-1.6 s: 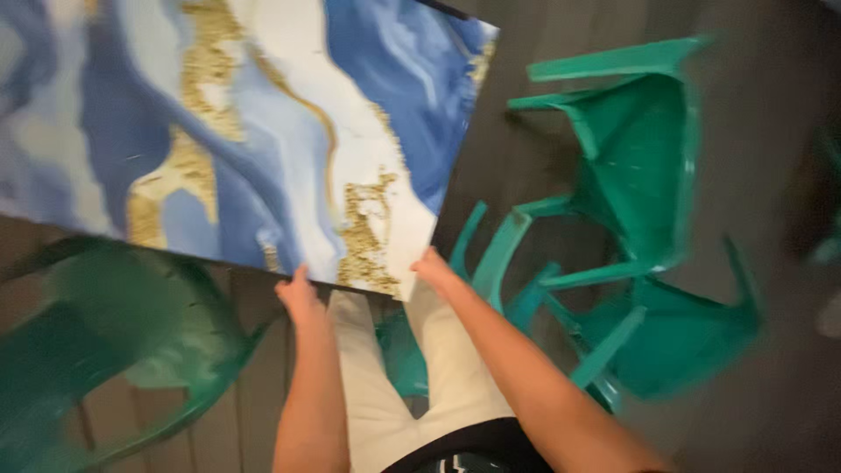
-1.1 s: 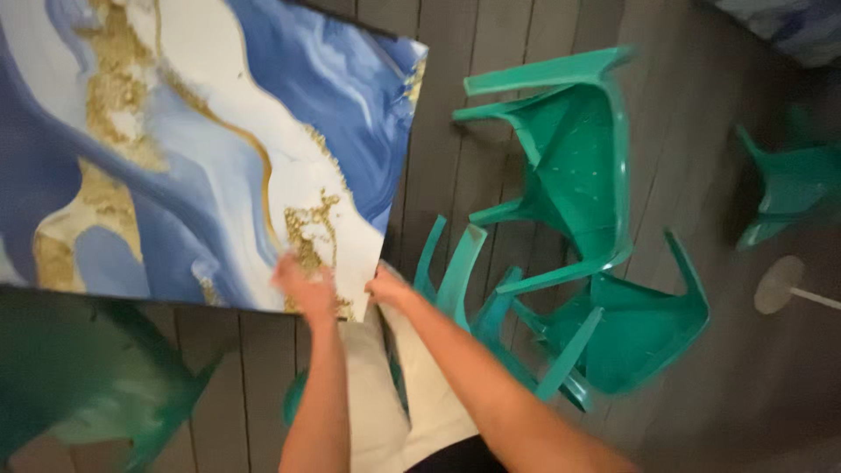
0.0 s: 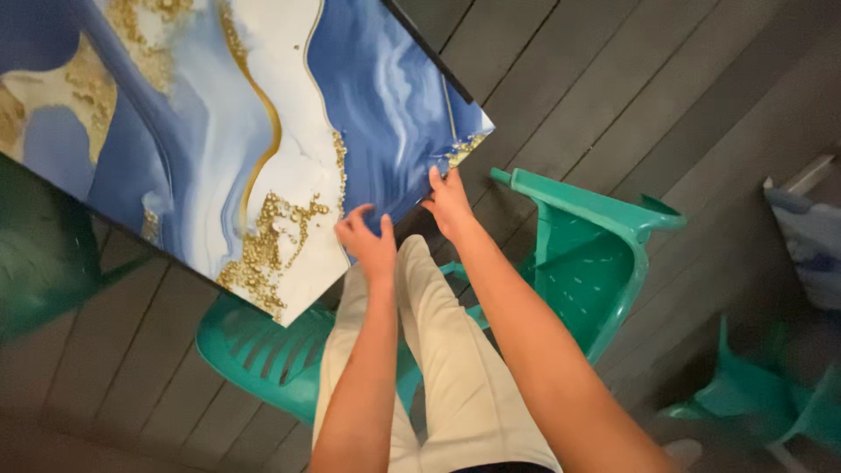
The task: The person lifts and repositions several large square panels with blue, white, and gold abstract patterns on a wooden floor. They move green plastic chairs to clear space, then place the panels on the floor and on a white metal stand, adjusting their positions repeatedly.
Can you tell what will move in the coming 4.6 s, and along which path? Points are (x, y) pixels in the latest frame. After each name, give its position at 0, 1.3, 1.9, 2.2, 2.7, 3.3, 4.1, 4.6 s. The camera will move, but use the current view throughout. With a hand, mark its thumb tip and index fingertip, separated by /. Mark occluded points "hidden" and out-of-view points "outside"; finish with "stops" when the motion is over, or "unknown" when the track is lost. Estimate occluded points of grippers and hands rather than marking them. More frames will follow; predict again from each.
table with blue, white and gold marbled top: (223, 118) (281, 109) (318, 105) (316, 93) (329, 93) (333, 101) (314, 82) (314, 98)
left hand: (387, 220)/(367, 210) (382, 224)/(375, 235) (381, 219)/(382, 251) (360, 244)/(333, 269) (297, 238)/(279, 261) (299, 238)/(286, 261) (395, 220)/(393, 244) (392, 201)/(399, 216)
right hand: (432, 168)/(432, 162) (453, 132)/(449, 123) (460, 145)/(460, 154) (463, 146)/(471, 161) (437, 77)/outside (447, 67)/outside (475, 41)/outside (518, 83)/(538, 95)

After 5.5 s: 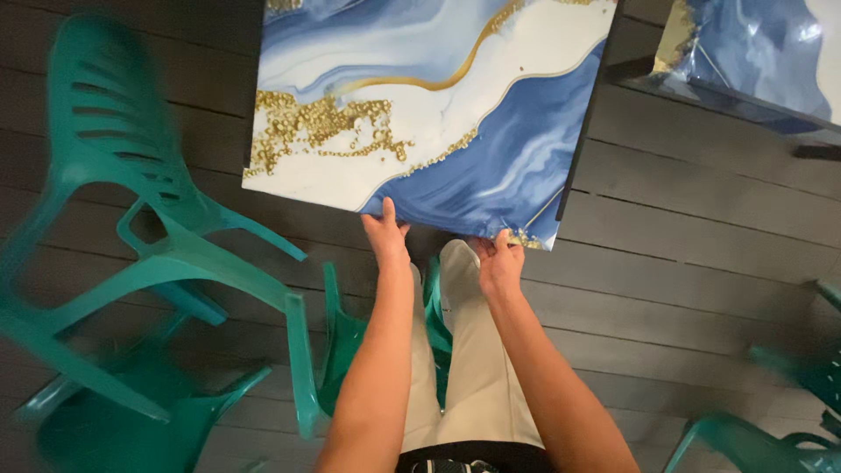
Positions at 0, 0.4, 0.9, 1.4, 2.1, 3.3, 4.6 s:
table with blue, white and gold marbled top: (427, 79) (413, 90) (412, 91) (401, 54) (401, 54) (431, 46) (454, 42)
left hand: (388, 199)/(373, 196) (369, 199)/(360, 200) (375, 201)/(353, 215) (415, 190)/(378, 182) (588, 13)/(598, 34) (566, 61)/(562, 64) (501, 184)/(497, 215)
right hand: (505, 230)/(500, 226) (472, 232)/(464, 228) (473, 241)/(462, 249) (539, 171)/(527, 169) outside outside (577, 50)/(589, 51)

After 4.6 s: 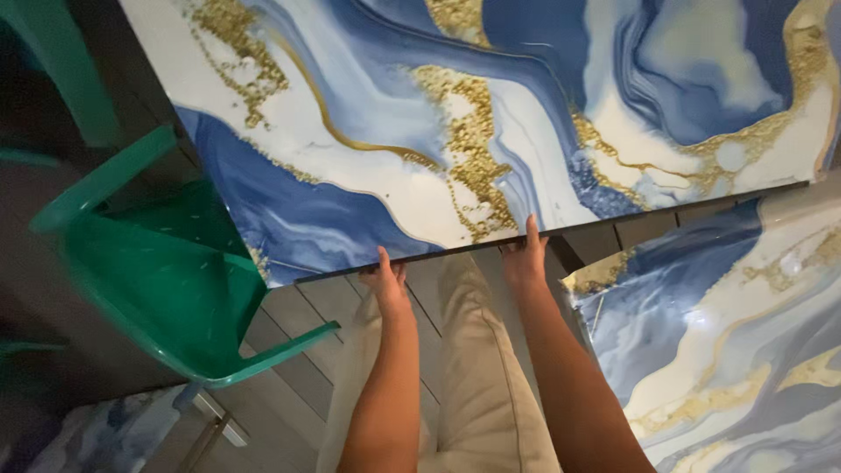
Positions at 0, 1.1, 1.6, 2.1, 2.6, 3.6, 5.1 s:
table with blue, white and gold marbled top: (473, 99) (496, 146) stops
green plastic armchair with perforated fan-pattern back: (164, 269) (164, 269) (164, 269) (176, 287) (202, 270) (201, 269) (57, 320)
left hand: (384, 251)/(363, 265) (350, 256)/(349, 254) (303, 290)/(304, 284) (208, 321)/(190, 317) (237, 308)/(217, 281) (258, 312)/(207, 290) (94, 352)/(32, 342)
right hand: (532, 219)/(543, 223) (415, 259)/(423, 240) (363, 301)/(367, 283) (273, 339)/(282, 307) (242, 338)/(270, 300) (251, 339)/(268, 307) (124, 342)/(119, 337)

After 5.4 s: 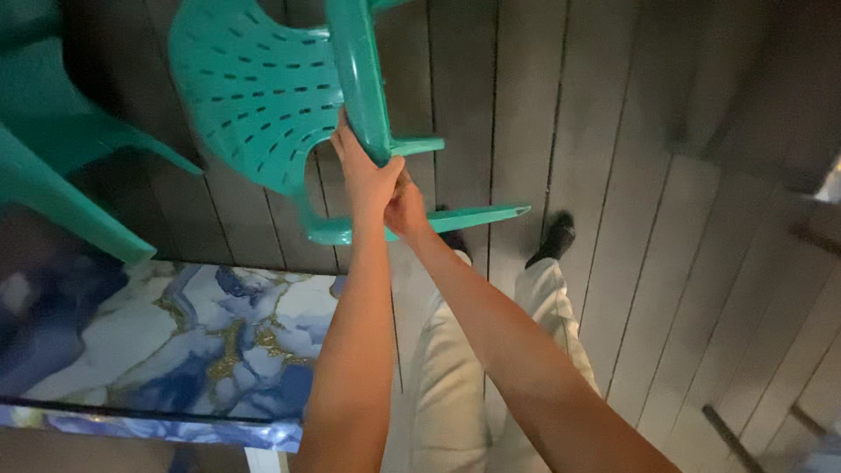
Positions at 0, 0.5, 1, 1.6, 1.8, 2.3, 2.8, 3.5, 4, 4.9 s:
table with blue, white and gold marbled top: (830, 184) (830, 184) (830, 184) (830, 184) (830, 184) (830, 184) (830, 184) (778, 130) (756, 127) (756, 178)
green plastic armchair with perforated fan-pattern back: (335, 85) (326, 86) (350, 55) stops
left hand: (398, 158)/(339, 104) (383, 149)/(324, 102) (435, 170)/(401, 134) (627, 211)/(629, 184) (672, 216)/(672, 189) (760, 190)/(759, 165) (839, 67)/(807, 39) (775, 91)/(775, 59) (731, 110)/(728, 85) (750, 41)/(756, 6)
right hand: (374, 175)/(374, 151) (363, 164)/(360, 150) (483, 178)/(485, 164) (660, 233)/(653, 223) (696, 241)/(687, 232) (733, 228)/(718, 215) (736, 186)/(723, 167) (723, 213)/(717, 201) (685, 227)/(679, 216) (679, 198)/(651, 182)

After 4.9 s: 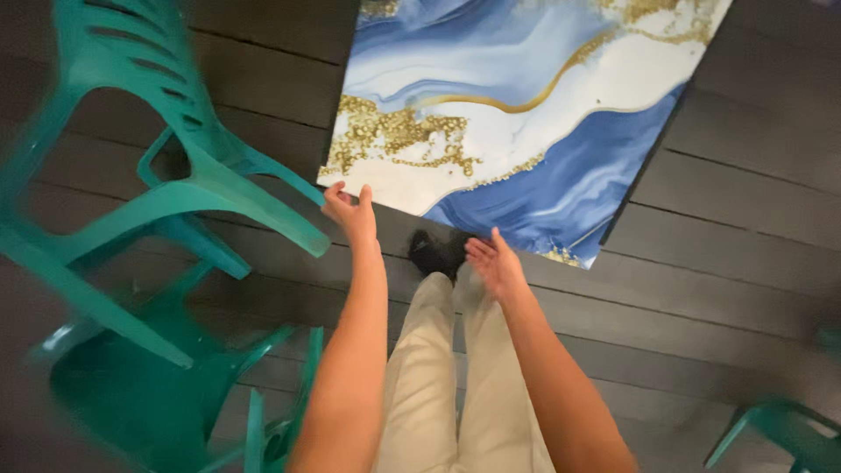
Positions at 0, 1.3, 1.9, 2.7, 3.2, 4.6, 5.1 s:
table with blue, white and gold marbled top: (519, 105) (561, 25) (566, 6) (586, 51) (537, 106) (512, 139) (498, 141)
left hand: (366, 184)/(342, 180) (400, 174)/(386, 177) (395, 187)/(384, 190) (382, 198)/(369, 203) (421, 228)/(401, 225) (389, 241)/(381, 234) (381, 240)/(374, 233)
right hand: (496, 226)/(477, 233) (409, 201)/(388, 153) (407, 211)/(385, 168) (463, 186)/(471, 153) (555, 245)/(589, 266) (552, 282)/(548, 273) (536, 282)/(532, 276)

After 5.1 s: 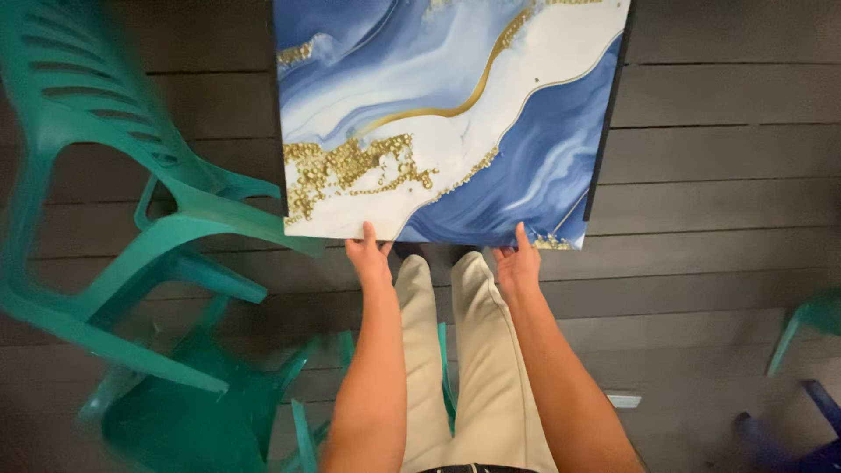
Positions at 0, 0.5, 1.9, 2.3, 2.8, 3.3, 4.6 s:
table with blue, white and gold marbled top: (447, 99) (442, 108) (476, 128) (446, 135) (443, 134) (431, 125) (456, 73)
left hand: (367, 223)/(360, 219) (379, 244)/(369, 241) (410, 273)/(411, 266) (376, 273)/(376, 266) (375, 271)/(371, 266) (403, 255)/(382, 261) (501, 183)/(496, 179)
right hand: (522, 227)/(519, 224) (528, 232)/(513, 230) (563, 267)/(559, 260) (535, 277)/(528, 270) (526, 272)/(518, 267) (525, 262)/(511, 262) (593, 173)/(584, 175)

